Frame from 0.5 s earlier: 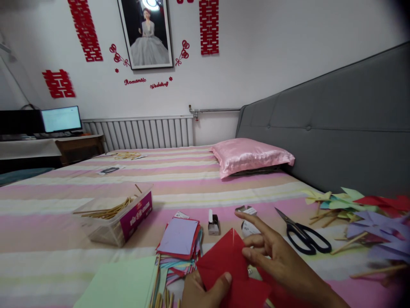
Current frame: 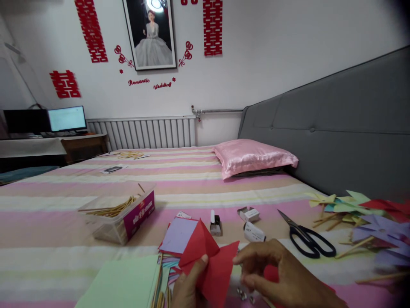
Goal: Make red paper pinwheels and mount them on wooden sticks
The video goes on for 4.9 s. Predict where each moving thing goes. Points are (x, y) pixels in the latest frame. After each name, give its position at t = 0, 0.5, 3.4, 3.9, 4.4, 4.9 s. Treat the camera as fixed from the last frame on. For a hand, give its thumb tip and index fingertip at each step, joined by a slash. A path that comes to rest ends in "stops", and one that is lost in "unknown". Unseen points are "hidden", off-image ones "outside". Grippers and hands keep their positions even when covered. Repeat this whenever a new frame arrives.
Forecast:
red paper pinwheel: (209, 260) (215, 263) (237, 281) (224, 272) (212, 263) (213, 259)
left hand: (209, 254)/(212, 253) (218, 258)/(221, 253) unknown
right hand: (249, 279)/(234, 264) (236, 291)/(229, 289) (247, 295)/(230, 246) (238, 245)/(237, 221) (233, 290)/(219, 282) (221, 265)/(230, 272)

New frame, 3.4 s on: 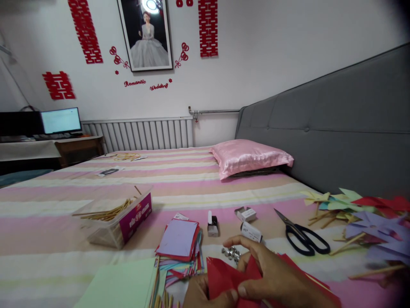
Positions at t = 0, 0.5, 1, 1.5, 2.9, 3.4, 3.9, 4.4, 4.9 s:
red paper pinwheel: (233, 282) (220, 273) (208, 265) (209, 261) (226, 268) (235, 288) (221, 276) (205, 267) (206, 260)
right hand: (243, 296)/(227, 248) (234, 246)/(233, 222) (229, 292)/(215, 284) (218, 267)/(226, 274) (231, 265)/(229, 234) outside/(228, 254) (236, 272)/(227, 233) (225, 297)/(210, 292) (214, 269)/(219, 279)

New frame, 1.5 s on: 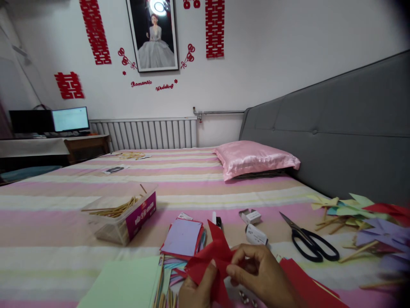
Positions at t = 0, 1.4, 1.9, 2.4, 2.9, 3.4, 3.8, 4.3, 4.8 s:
red paper pinwheel: (215, 261) (232, 268) (241, 289) (228, 276) (212, 266) (212, 260) (216, 258) (218, 258) (219, 259)
left hand: (214, 258)/(214, 261) (227, 263)/(229, 264) unknown
right hand: (224, 267)/(233, 275) (238, 266)/(235, 235) outside/(234, 255) (243, 273)/(234, 233) (232, 298)/(217, 292) (221, 269)/(225, 279) (224, 262)/(230, 272) (225, 264)/(233, 275) (224, 266)/(230, 278)

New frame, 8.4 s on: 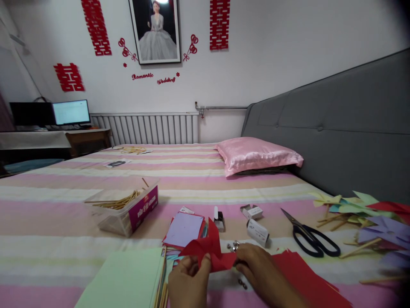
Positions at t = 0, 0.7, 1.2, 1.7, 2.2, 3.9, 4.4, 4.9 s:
red paper pinwheel: (209, 253) (208, 254) (209, 253) (210, 253) (224, 253) (227, 255) (231, 257) (233, 258)
silver thumbtack: hidden (242, 282) (241, 284) (245, 241) hidden hidden hidden hidden
left hand: (214, 252)/(205, 266) (214, 252)/(206, 265) (214, 251)/(207, 264) (213, 251)/(206, 263) (224, 258)/(223, 273) unknown
right hand: (243, 265)/(237, 274) (248, 271)/(238, 269) (248, 279)/(239, 280) (245, 241)/(246, 248) (228, 262)/(231, 271) (229, 258)/(231, 240) (229, 260)/(218, 251) (229, 257)/(224, 256)

